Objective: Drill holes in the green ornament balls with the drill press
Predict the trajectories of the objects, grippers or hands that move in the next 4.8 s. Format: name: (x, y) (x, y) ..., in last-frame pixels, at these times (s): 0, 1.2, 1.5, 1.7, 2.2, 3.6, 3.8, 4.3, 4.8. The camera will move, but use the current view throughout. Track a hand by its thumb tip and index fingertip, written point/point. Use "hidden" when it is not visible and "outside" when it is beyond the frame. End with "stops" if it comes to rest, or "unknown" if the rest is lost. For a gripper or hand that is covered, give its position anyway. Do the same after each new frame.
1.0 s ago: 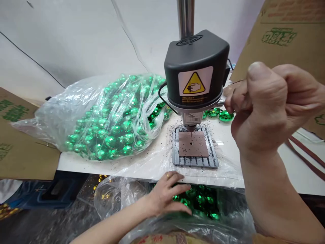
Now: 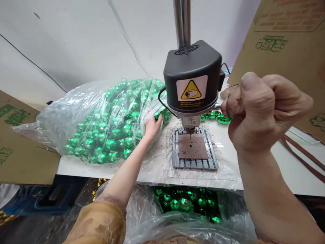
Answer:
drill press feed lever: (221, 106) (228, 108) (227, 109) (226, 111) (223, 113) (225, 110) (223, 109) (224, 108) (228, 109)
green faceted ornament ball: (157, 118) (193, 142) (194, 142) (193, 142) (193, 142) (184, 204) (187, 207) (190, 205) (190, 205)
green faceted ornament ball: hidden (183, 126) (183, 126) (183, 126) (183, 126) (183, 126) (183, 126) (174, 126) (191, 138)
left hand: (164, 114)/(160, 112) (196, 149)/(189, 135) (197, 150)/(190, 136) (197, 149)/(190, 136) (197, 150)/(190, 136) (188, 219)/(190, 199) (181, 207)/(186, 195) (180, 127)/(176, 122) (187, 138)/(180, 133)
right hand: (242, 80)/(250, 113) (244, 78)/(257, 115) (244, 81)/(255, 116) (248, 91)/(246, 127) (244, 108)/(245, 140) (243, 69)/(250, 109) (246, 68)/(250, 107) (247, 73)/(253, 114) (246, 76)/(254, 116)

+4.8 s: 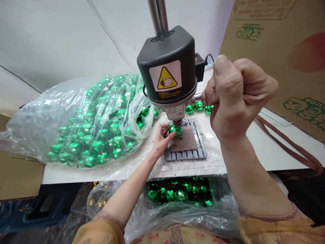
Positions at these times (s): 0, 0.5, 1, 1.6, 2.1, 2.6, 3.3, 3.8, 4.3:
drill press feed lever: (204, 97) (205, 97) (204, 97) (203, 101) (202, 103) (203, 104) (201, 96) stops
green faceted ornament ball: (175, 130) (181, 132) (182, 134) (180, 135) (179, 134) (179, 134) (172, 138) hidden hidden
left hand: (176, 132)/(170, 127) (181, 138)/(177, 127) (183, 142)/(178, 130) (185, 143)/(179, 130) (185, 142)/(179, 130) (186, 143)/(179, 131) (181, 143)/(172, 135) (158, 152)/(163, 148) (154, 109)/(152, 107)
right hand: (217, 61)/(228, 102) (219, 61)/(234, 103) (219, 64)/(230, 105) (218, 89)/(222, 122) (214, 100)/(228, 127) (212, 113)/(228, 131) (210, 59)/(220, 99) (213, 60)/(221, 98) (213, 61)/(225, 100)

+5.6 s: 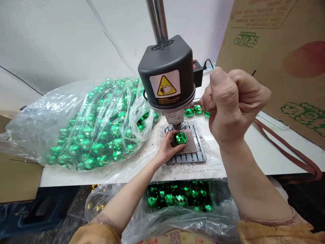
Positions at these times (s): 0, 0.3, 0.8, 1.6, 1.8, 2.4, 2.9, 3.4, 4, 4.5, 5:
green faceted ornament ball: (180, 138) (181, 139) (181, 139) (180, 138) (176, 163) hidden hidden hidden hidden hidden hidden
green faceted ornament ball: hidden hidden hidden hidden hidden hidden (161, 129) (170, 136) (178, 136) (181, 138) (181, 138)
left hand: (185, 144)/(179, 132) (185, 145)/(179, 132) (185, 145)/(179, 133) (186, 144)/(178, 132) (184, 171)/(179, 156) unknown
right hand: (211, 73)/(224, 108) (213, 91)/(220, 124) (210, 111)/(224, 133) (210, 82)/(217, 117) (210, 70)/(221, 107) (209, 74)/(220, 108) (212, 75)/(222, 110) (213, 78)/(220, 112) (212, 78)/(224, 113) (213, 85)/(222, 119) (212, 104)/(223, 128)

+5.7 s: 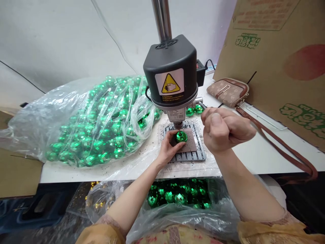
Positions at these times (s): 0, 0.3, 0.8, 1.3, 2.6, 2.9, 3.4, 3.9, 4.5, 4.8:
drill press feed lever: (205, 107) (205, 107) (203, 101) (203, 101) (204, 101) (205, 101) (205, 102) (203, 106) stops
green faceted ornament ball: (181, 137) (181, 137) (170, 189) hidden hidden hidden hidden hidden hidden hidden
green faceted ornament ball: hidden hidden hidden hidden (171, 133) (177, 134) (181, 137) stops
left hand: (186, 142)/(178, 132) (186, 141)/(179, 132) (178, 191)/(172, 176) (144, 127)/(146, 125) (173, 133)/(168, 127) (179, 138)/(175, 129) (185, 143)/(179, 131) stops
right hand: (208, 116)/(223, 134) (212, 106)/(220, 130) (213, 70)/(223, 106) (215, 74)/(222, 109) (216, 79)/(224, 112) (218, 80)/(218, 110) (213, 88)/(215, 111) (215, 100)/(222, 126) (212, 115)/(225, 134) (209, 120)/(225, 137)

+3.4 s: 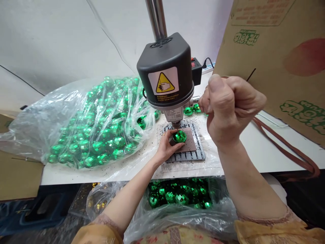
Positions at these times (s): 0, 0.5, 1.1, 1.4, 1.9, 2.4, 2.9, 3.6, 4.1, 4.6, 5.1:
green faceted ornament ball: (180, 137) (180, 137) (180, 138) (181, 137) (175, 147) hidden hidden hidden hidden hidden hidden
green faceted ornament ball: hidden hidden hidden hidden hidden (141, 121) (143, 121) (175, 135) (180, 137) stops
left hand: (184, 143)/(178, 131) (184, 144)/(178, 132) (184, 143)/(179, 131) (184, 144)/(178, 132) (181, 154)/(173, 144) (145, 137)/(153, 132) (149, 124)/(147, 115) (178, 139)/(175, 129) (185, 142)/(179, 131) stops
right hand: (208, 86)/(212, 110) (211, 99)/(219, 126) (208, 114)/(223, 134) (206, 119)/(223, 136) (208, 67)/(220, 103) (213, 70)/(218, 106) (210, 76)/(221, 110) (211, 77)/(221, 111) (211, 80)/(217, 112) (211, 99)/(219, 126) (208, 117)/(221, 134)

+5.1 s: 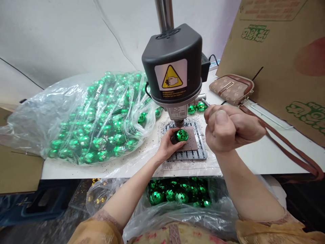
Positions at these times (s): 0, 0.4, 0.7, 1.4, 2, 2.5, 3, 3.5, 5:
drill press feed lever: (207, 105) (207, 103) (207, 98) (206, 97) (207, 96) (209, 97) (209, 97) (209, 97) (208, 103)
green faceted ornament ball: (182, 136) (182, 136) (175, 143) hidden hidden hidden hidden hidden hidden
green faceted ornament ball: (142, 118) (142, 118) (142, 118) (141, 115) (168, 132) (174, 130) (179, 132) (184, 134) (182, 135)
left hand: (187, 141)/(181, 130) (187, 140)/(180, 131) (180, 148)/(173, 140) (145, 122)/(151, 118) (171, 134)/(168, 125) (172, 128)/(171, 124) (179, 132)/(174, 125) (188, 140)/(181, 129) (188, 140)/(180, 130)
right hand: (216, 115)/(228, 134) (218, 103)/(226, 129) (222, 62)/(230, 104) (225, 58)/(231, 101) (226, 56)/(230, 103) (225, 62)/(230, 105) (224, 61)/(233, 105) (225, 61)/(233, 105) (219, 104)/(226, 130)

